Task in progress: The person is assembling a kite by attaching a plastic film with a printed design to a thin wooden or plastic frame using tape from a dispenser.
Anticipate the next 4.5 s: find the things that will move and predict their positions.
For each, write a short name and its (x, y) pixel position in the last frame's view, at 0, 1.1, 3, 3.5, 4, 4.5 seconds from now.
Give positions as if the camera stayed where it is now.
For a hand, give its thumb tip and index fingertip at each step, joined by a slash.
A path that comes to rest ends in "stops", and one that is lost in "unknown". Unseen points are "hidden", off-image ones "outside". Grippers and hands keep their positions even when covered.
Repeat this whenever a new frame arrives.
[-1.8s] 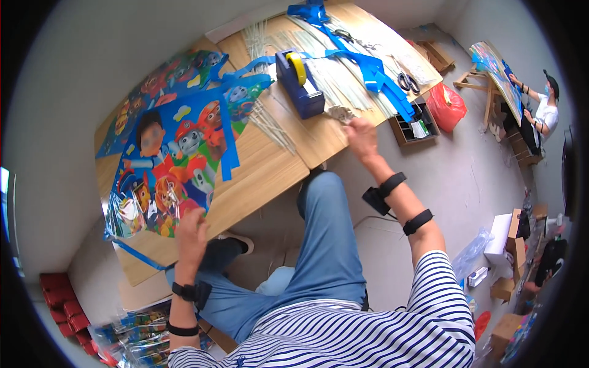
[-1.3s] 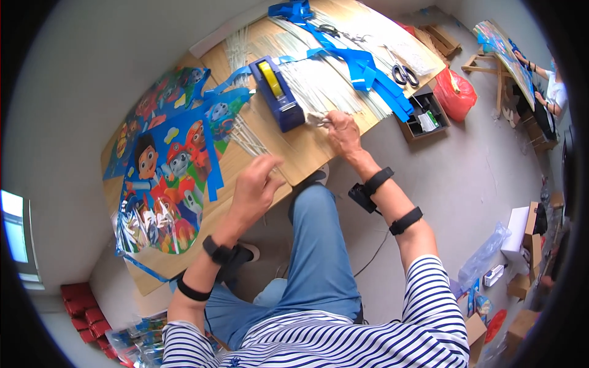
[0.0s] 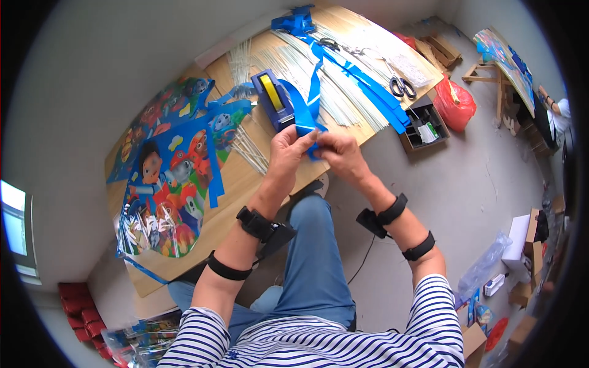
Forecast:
long blue plastic ribbon: (305, 115) (215, 228) (299, 223) (272, 228) (245, 246) (194, 274)
bunch of blue plastic ribbons: (300, 106) (195, 231) (106, 201) (133, 203) (125, 219) (125, 219)
left hand: (313, 133)/(315, 132) (203, 278)/(213, 257) (94, 140)/(95, 128) (134, 195)/(132, 181) (193, 251)/(187, 248) (168, 274)/(169, 271)
right hand: (319, 152)/(317, 147) (211, 290)/(215, 284) (344, 243)/(346, 244) (297, 266)/(299, 264) (274, 283)/(271, 277) (194, 279)/(179, 264)

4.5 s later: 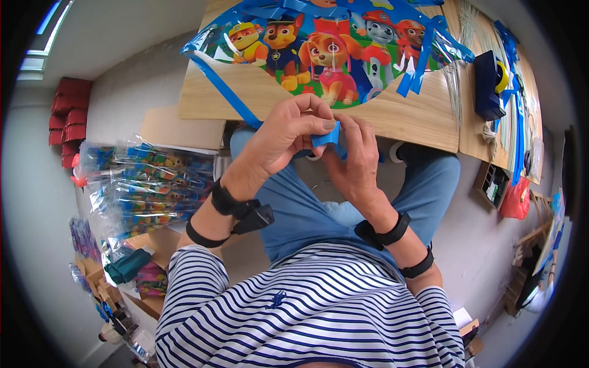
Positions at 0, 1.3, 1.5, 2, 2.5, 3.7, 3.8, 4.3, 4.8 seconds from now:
long blue plastic ribbon: (329, 139) (323, 163) (325, 162) (336, 144) stops
right hand: (330, 145)/(339, 117) (316, 144)/(309, 143) (318, 142)/(313, 143) (357, 111)/(364, 84) unknown

